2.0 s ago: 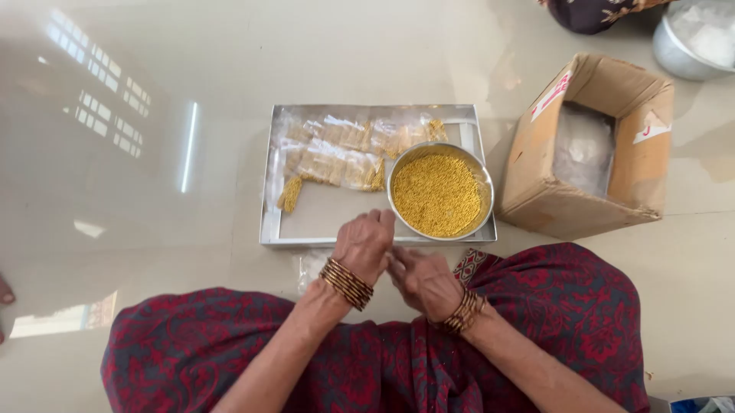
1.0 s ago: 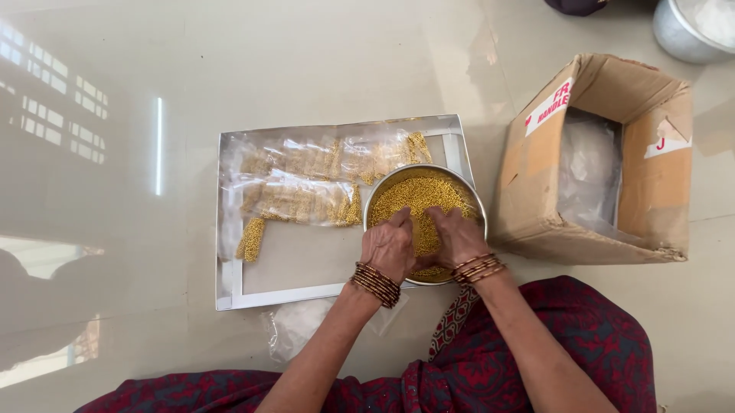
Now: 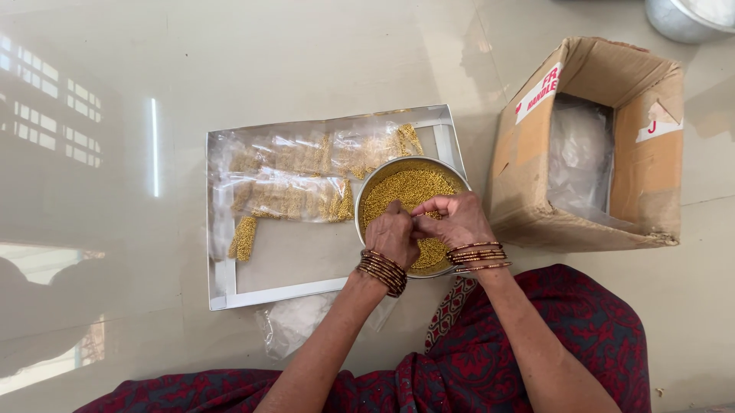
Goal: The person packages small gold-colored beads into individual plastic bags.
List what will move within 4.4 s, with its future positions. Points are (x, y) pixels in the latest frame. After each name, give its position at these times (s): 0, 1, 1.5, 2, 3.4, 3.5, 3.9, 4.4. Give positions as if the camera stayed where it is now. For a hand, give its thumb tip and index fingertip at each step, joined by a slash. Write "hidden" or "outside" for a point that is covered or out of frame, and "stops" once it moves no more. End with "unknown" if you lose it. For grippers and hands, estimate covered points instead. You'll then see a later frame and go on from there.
small clear plastic bag: (410, 220) (397, 211) (405, 214) (404, 210) (408, 216) (413, 229) (293, 234) (264, 232)
left hand: (410, 236)/(405, 226) (382, 220)/(391, 195) (401, 230)/(402, 213) (397, 219)/(398, 195) (402, 217)/(403, 215) (410, 224)/(404, 220) (285, 227)/(282, 228) (260, 234)/(257, 233)
right hand: (417, 222)/(414, 216) (397, 255)/(402, 233) (418, 213)/(416, 208) (432, 212)/(429, 205) (436, 215)/(432, 203) (433, 218)/(426, 209) (418, 238)/(409, 232) (386, 324)/(390, 305)

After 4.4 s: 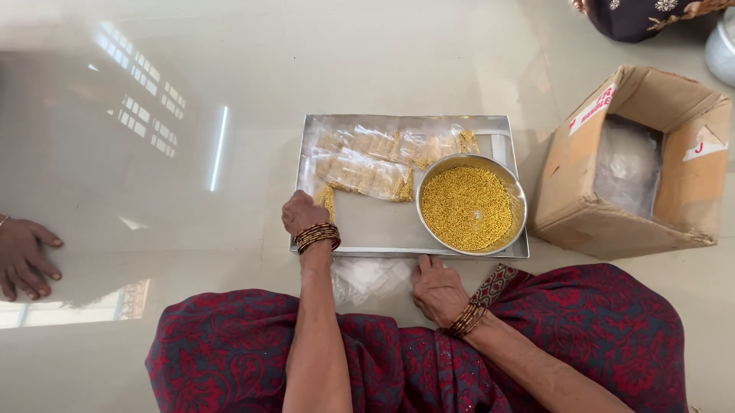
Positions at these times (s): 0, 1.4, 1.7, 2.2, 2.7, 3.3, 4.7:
small clear plastic bag: (323, 201) (305, 207) stops
small clear plastic bag: (402, 273) (427, 250) (426, 250) (431, 244) (431, 250) (442, 230) (421, 233)
left hand: (315, 207)/(313, 206) (407, 242)/(402, 250) (410, 243)/(404, 250) (418, 251)/(419, 253) (424, 256)/(412, 260) (446, 236)/(435, 227) (408, 237)/(421, 233)
right hand: (418, 294)/(424, 277) (457, 243)/(441, 239) (452, 246)/(446, 248) (449, 249)/(450, 251) (440, 259)/(442, 260) (435, 245)/(458, 249) (439, 264)/(423, 244)

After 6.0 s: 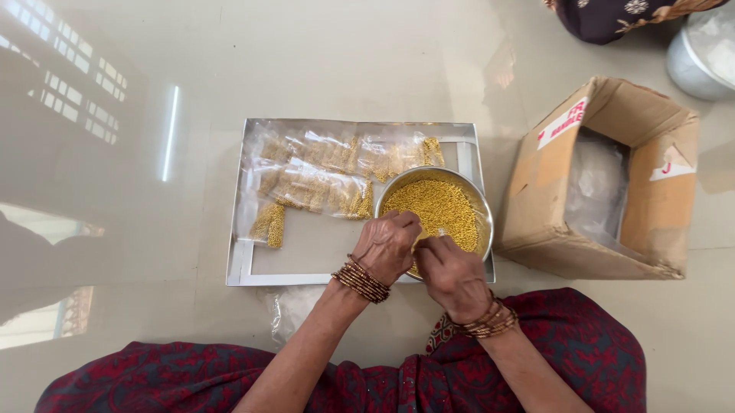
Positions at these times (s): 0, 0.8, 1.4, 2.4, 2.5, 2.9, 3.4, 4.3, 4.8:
small clear plastic bag: (418, 237) (403, 211) (423, 227) (427, 223) (427, 224) (422, 218) (427, 222) (433, 238) (376, 301)
left hand: (410, 241)/(413, 236) (383, 205)/(397, 191) (409, 242)/(417, 228) (419, 236)/(424, 224) (414, 234)/(419, 221) (412, 233)/(412, 209) (417, 237)/(423, 224) (416, 237)/(387, 204) (380, 256)/(373, 249)
right hand: (423, 262)/(419, 253) (404, 263)/(412, 225) (438, 231)/(438, 231) (433, 219)/(429, 211) (446, 220)/(442, 216) (418, 253)/(424, 247) (432, 222)/(430, 213) (449, 232)/(443, 221) (409, 255)/(404, 243)

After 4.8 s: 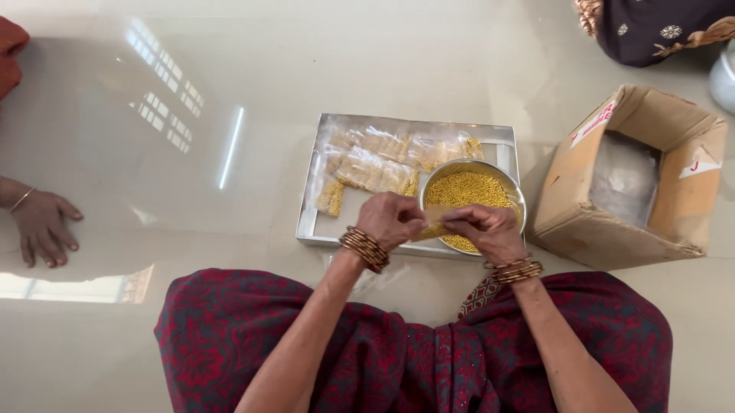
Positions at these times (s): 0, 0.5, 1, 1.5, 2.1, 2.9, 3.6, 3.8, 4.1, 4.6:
small clear plastic bag: (432, 224) (330, 202) (330, 196) (329, 205) stops
small clear plastic bag: hidden hidden (409, 286) (413, 272) (410, 246) (425, 249) (438, 251) (438, 254) (430, 235) (450, 207)
left hand: (427, 222)/(421, 218) (319, 201)/(320, 203) (315, 205)/(311, 199) (386, 242)/(381, 228) (398, 259)/(401, 246) (403, 239)/(392, 240) (438, 266)/(432, 248) (430, 266)/(433, 256) (406, 228)/(406, 232) (437, 205)/(438, 205)
right hand: (450, 223)/(447, 214) (424, 286)/(418, 273) (438, 297)/(421, 283) (433, 275)/(432, 275) (437, 264)/(427, 249) (438, 258)/(453, 265) (442, 255)/(437, 262) (438, 257)/(438, 264) (437, 244)/(438, 254) (447, 233)/(445, 214)

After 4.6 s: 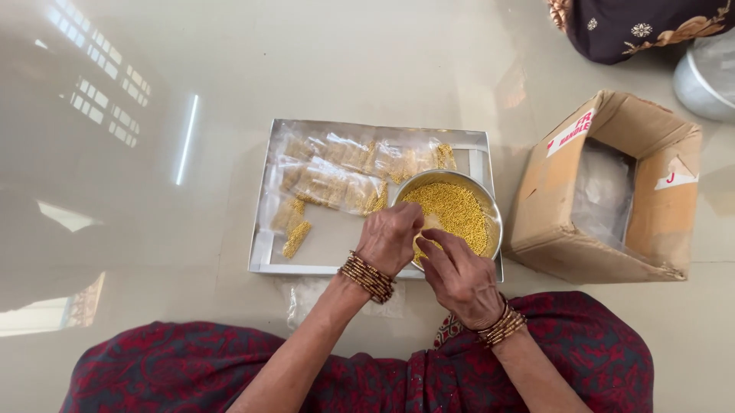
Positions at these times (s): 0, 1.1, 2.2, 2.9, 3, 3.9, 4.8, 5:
small clear plastic bag: (426, 227) (422, 230) (391, 236) (411, 213) (411, 216) (428, 231) (404, 226) (412, 233)
shallow rectangular tray: (378, 200) (378, 200) (368, 205) (364, 211) stops
left hand: (412, 223)/(412, 223) (404, 235)/(415, 221) (382, 231)/(386, 232) (406, 229)/(405, 213) (401, 227)/(403, 212) (423, 235)/(425, 233) (393, 227)/(407, 210) (400, 233)/(405, 227)
right hand: (424, 259)/(422, 239) (434, 244)/(430, 239) (386, 299)/(388, 294) (398, 257)/(400, 228) (402, 253)/(400, 239) (431, 226)/(433, 219) (408, 273)/(413, 266) (421, 251)/(421, 248)

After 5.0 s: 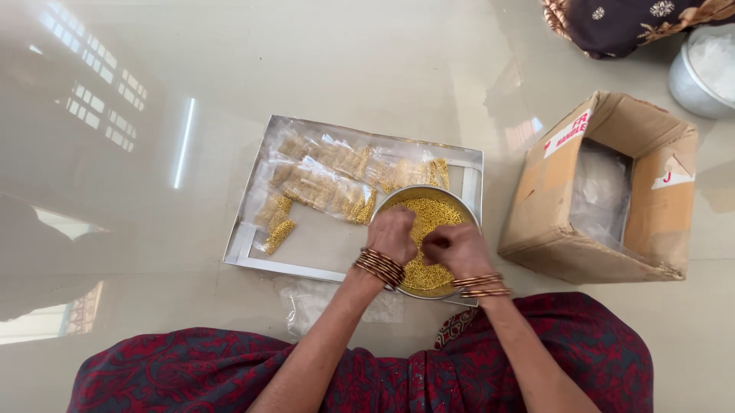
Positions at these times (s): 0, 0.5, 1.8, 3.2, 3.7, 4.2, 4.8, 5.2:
small clear plastic bag: (416, 232) (419, 236) (426, 251) (293, 198) (286, 227) stops
small clear plastic bag: hidden hidden (381, 308) hidden (421, 267) (414, 266) (414, 258) (423, 259)
left hand: (404, 231)/(408, 226) (412, 242)/(419, 224) (419, 247)/(417, 245) (272, 202)/(268, 197) (397, 261)/(399, 256) (396, 253)/(398, 246) (396, 249)/(392, 252) (432, 274)/(414, 269)
right hand: (425, 250)/(425, 246) (435, 239)/(431, 228) (444, 246)/(441, 235) (410, 302)/(406, 294) (437, 265)/(428, 258) (436, 261)/(432, 267) (449, 264)/(431, 262) (430, 260)/(437, 269)

